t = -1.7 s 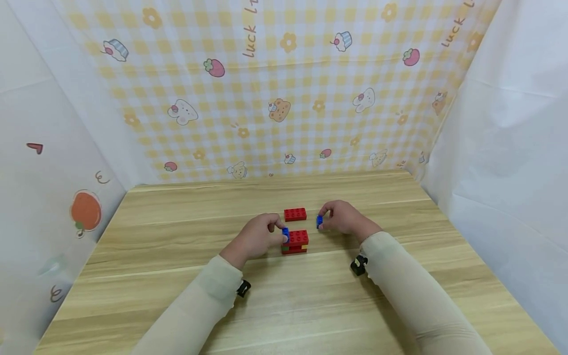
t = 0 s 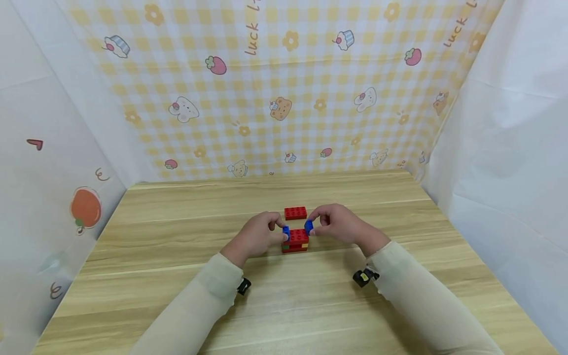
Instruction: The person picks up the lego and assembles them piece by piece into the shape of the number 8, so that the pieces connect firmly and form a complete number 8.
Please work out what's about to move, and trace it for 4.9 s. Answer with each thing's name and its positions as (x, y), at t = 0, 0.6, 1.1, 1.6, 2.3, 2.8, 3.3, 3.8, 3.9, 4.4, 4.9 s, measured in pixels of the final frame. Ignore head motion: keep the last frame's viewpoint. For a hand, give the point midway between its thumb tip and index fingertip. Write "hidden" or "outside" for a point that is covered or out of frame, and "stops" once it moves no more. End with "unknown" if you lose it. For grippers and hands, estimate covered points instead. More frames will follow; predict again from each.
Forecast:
right hand: (306, 229) (303, 232) (302, 233) (302, 234) (302, 234) (302, 230) (304, 208) (300, 207) (299, 208) (299, 212) (298, 213)

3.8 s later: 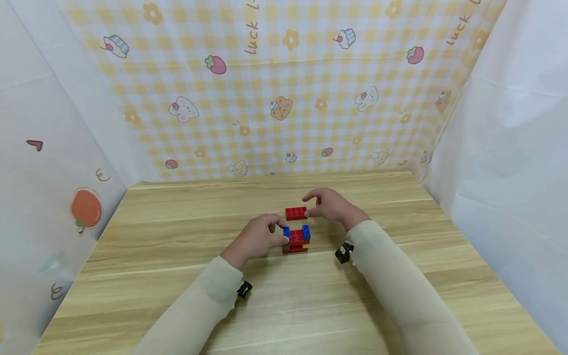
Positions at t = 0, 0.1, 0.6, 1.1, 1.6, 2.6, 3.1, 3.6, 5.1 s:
red 2x4 lego brick: (296, 213) (296, 213) (296, 213) (296, 213) (297, 213) (300, 211) (298, 219) (297, 225) (297, 228)
right hand: (301, 208) (300, 208) (300, 212) (299, 214) (300, 214) (303, 213) (303, 221) (301, 227) (300, 229)

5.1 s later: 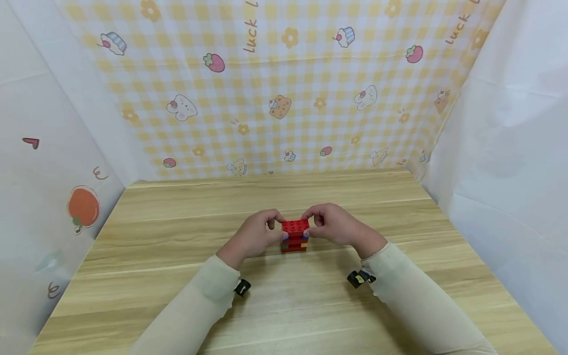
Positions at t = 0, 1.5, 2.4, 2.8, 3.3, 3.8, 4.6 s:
small blue lego brick: (305, 238) (304, 230) (302, 222) (302, 220) (301, 217) (300, 220) (300, 224)
red 2x4 lego brick: (296, 227) (295, 219) (293, 213) (293, 212) (292, 209) (290, 212) (291, 218)
left hand: (283, 232) (283, 221) (280, 214) (280, 213) (281, 219) (279, 230) (279, 233)

